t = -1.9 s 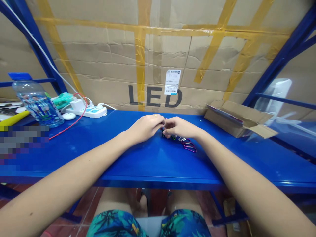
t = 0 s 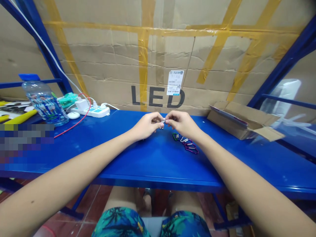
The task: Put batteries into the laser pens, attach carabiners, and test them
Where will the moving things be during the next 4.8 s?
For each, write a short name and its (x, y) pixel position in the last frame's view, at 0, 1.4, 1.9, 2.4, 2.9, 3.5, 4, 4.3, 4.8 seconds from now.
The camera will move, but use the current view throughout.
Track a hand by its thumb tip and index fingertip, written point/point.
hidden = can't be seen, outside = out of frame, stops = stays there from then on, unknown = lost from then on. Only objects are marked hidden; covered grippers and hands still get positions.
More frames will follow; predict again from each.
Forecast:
left hand: (164, 125)/(164, 123) (164, 128)/(162, 129) (162, 124)/(161, 129) (163, 126)/(161, 127) stops

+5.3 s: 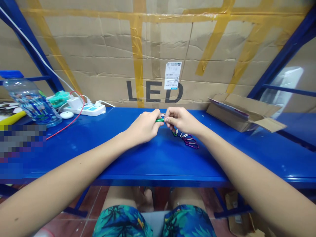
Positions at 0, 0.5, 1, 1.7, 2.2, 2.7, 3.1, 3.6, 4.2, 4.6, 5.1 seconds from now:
green laser pen: (159, 120) (163, 121) (155, 116) (163, 122) (165, 123) (162, 120) stops
right hand: (165, 120)/(168, 121) (166, 120)/(169, 121) (163, 117)/(168, 119) (163, 123)/(169, 123) (170, 128)/(173, 123) (162, 121)/(169, 121) (165, 123)/(170, 121) (162, 121)/(169, 121) (164, 123)/(170, 123) (164, 121)/(172, 121) (162, 121)/(170, 122)

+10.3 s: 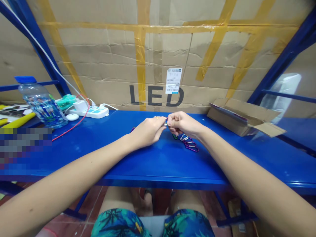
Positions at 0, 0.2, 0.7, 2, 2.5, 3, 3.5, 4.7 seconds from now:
small open cardboard box: (240, 118) (240, 118) (240, 118) (236, 117) (235, 116) (218, 119) stops
left hand: (165, 127)/(163, 129) (164, 126)/(163, 129) (166, 127)/(167, 124) (151, 112)/(148, 115) (150, 111)/(147, 114) (151, 110)/(148, 114) (150, 109)/(146, 113) (161, 111)/(159, 115)
right hand: (166, 126)/(172, 125) (168, 128)/(173, 125) (167, 124)/(173, 124) (216, 110)/(219, 116) (210, 123)/(215, 120) (212, 133)/(211, 123) (207, 122)/(201, 124) (175, 101)/(174, 104)

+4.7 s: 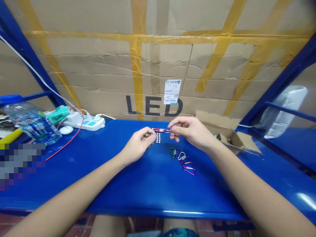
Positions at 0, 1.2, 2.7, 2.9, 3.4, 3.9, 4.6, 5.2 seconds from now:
green laser pen: hidden (161, 147) (160, 148) (162, 150) (162, 146) (163, 147) (160, 145) (152, 140)
small pen end cap: (170, 129) (165, 146) (166, 147) (167, 150) (166, 147) (166, 148) (165, 146) (158, 138)
left hand: (157, 136)/(155, 138) (160, 145)/(161, 152) (164, 149)/(162, 153) (165, 152)/(163, 154) (163, 148)/(162, 151) (161, 149)/(160, 151) (162, 147)/(164, 148) (159, 141)/(161, 140)
right hand: (171, 129)/(170, 129) (167, 145)/(165, 149) (168, 147)/(170, 151) (167, 149)/(171, 153) (167, 147)/(170, 150) (166, 147)/(169, 151) (165, 146)/(167, 148) (196, 137)/(194, 129)

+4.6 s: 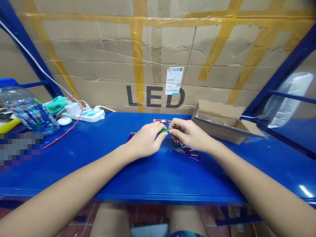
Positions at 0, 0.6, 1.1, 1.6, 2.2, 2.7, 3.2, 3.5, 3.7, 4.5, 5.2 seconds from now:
green laser pen: (163, 131) (155, 126) (150, 122) (151, 121) (152, 122) (158, 130) (157, 129) (159, 131) (159, 130) (159, 127) (160, 130)
small pen end cap: (168, 130) (161, 123) (155, 119) (157, 120) (158, 121) (164, 129) (163, 129) (165, 130) (165, 129) stops
small open cardboard box: (223, 123) (220, 121) (243, 121) (246, 123) stops
green carabiner: (176, 143) (176, 143) (176, 143) (171, 141) (165, 140) (168, 133) (166, 133) (168, 131) (168, 129) (169, 128) (172, 128)
left hand: (166, 132)/(167, 134) (163, 126)/(164, 126) (157, 121)/(157, 123) (157, 122)/(158, 122) (158, 124)/(158, 123) (165, 132)/(166, 133) (162, 131)/(158, 134) (166, 134)/(162, 133) (166, 133)/(163, 130) (162, 129)/(162, 132) (165, 132)/(167, 130)
right hand: (169, 131)/(171, 133) (199, 125)/(198, 118) (223, 126)/(219, 116) (171, 140)/(177, 140) (169, 141)/(169, 142) (166, 130)/(165, 131) (165, 132)/(167, 135) (169, 132)/(165, 136) (171, 131)/(167, 135) (168, 126)/(171, 128) (170, 129)/(172, 132)

